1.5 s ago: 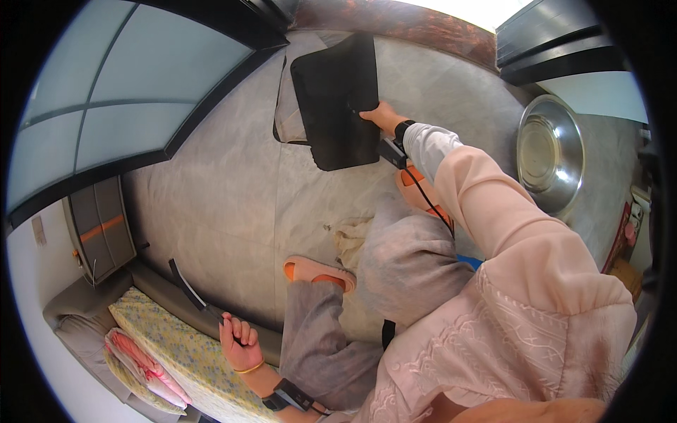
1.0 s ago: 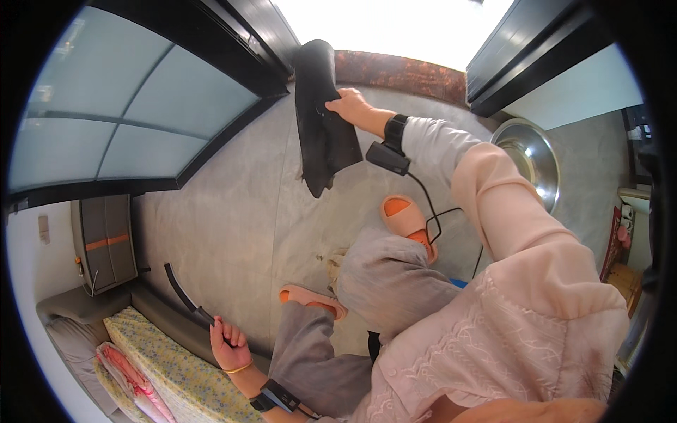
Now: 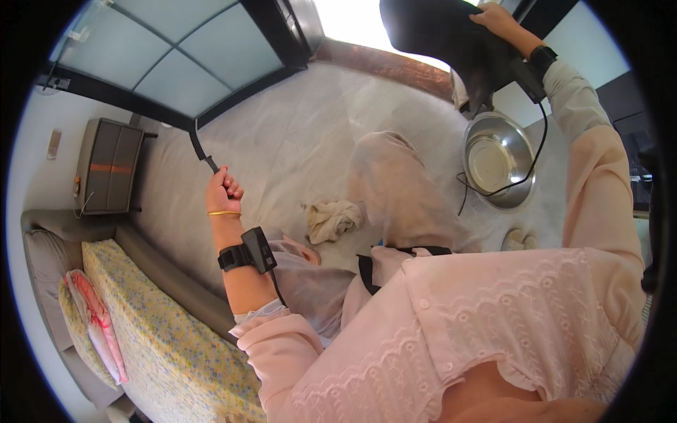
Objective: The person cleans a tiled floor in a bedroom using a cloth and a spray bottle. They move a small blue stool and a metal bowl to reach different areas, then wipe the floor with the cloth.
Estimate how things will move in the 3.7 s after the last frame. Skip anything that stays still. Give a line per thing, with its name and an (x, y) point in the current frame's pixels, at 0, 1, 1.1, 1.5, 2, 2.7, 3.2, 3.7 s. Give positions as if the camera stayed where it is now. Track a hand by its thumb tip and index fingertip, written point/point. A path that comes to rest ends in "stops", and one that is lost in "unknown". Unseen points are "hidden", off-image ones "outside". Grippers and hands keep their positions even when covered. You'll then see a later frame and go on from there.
worn black floor mat: (455, 44) (291, 42) (269, 59) (290, 86) (298, 104) (333, 162) (306, 176) (289, 180)
narrow black crevice brush: (203, 155) (209, 149) (210, 148) (180, 194) (184, 202) (217, 184) (191, 187) (196, 205)
left hand: (222, 167)/(225, 169) (243, 149)/(260, 139) (228, 157)/(246, 139) (204, 169)/(208, 170) (216, 170)/(214, 185) (254, 188)/(247, 189) (233, 192)/(225, 200) (236, 209)/(229, 206)
right hand: (472, 19)/(482, 18) outside outside outside (306, 7)/(314, 9) (357, 96)/(363, 104) (352, 107)/(355, 114) (355, 127)/(329, 117)

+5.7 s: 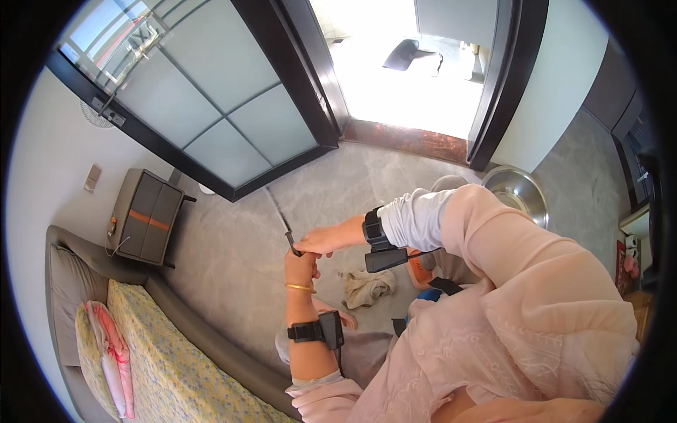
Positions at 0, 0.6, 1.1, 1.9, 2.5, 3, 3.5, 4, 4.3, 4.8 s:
narrow black crevice brush: (289, 232) (325, 144) (451, 177) (449, 181) (440, 170) (446, 169) (410, 160) (377, 174) (328, 175) (312, 186)
left hand: (310, 247)/(309, 252) (328, 243)/(324, 240) (266, 308)/(269, 308) (266, 266)/(268, 268) (269, 261)/(272, 264) (257, 266)/(262, 268) (256, 272)/(260, 274) (270, 255)/(274, 256) (322, 212)/(324, 211) (322, 207)/(323, 211)
right hand: (297, 247)/(308, 256) (328, 158)/(327, 168) (453, 179)/(449, 187) (449, 188)/(450, 194) (443, 174)/(446, 176) (450, 171)/(453, 173) (415, 163)/(416, 165) (381, 182)/(378, 179) (338, 184)/(331, 187) (425, 200)/(426, 202)

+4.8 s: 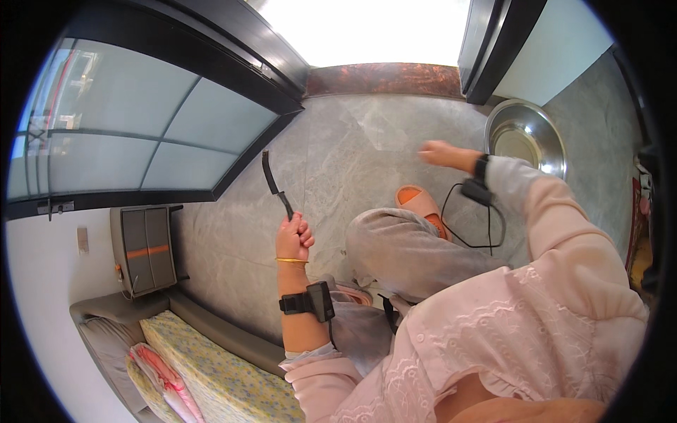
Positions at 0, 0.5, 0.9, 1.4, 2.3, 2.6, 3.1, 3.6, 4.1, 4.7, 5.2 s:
narrow black crevice brush: (277, 191) (248, 230) (246, 246) (244, 250) (236, 247) (235, 249) (234, 253) (233, 251) (233, 249) (234, 254) (237, 253)
stainless steel basin: (525, 143) (521, 152) (518, 152) (516, 149) (497, 146) (473, 143) (438, 132) (427, 129) (425, 127) (439, 135) (483, 158)
left hand: (297, 212)/(299, 216) (267, 235)/(269, 248) (265, 250)/(268, 261) (263, 252)/(267, 263) (255, 251)/(259, 262) stops
right hand: (420, 161)/(421, 160) (528, 183)/(524, 190) (533, 202)/(533, 203) (528, 192)/(522, 195) (520, 180)/(523, 182) (505, 170)/(509, 170) (469, 145)/(472, 146) (451, 132)/(452, 135) (448, 123)/(446, 127) (476, 163)/(476, 161) (525, 189)/(522, 192)

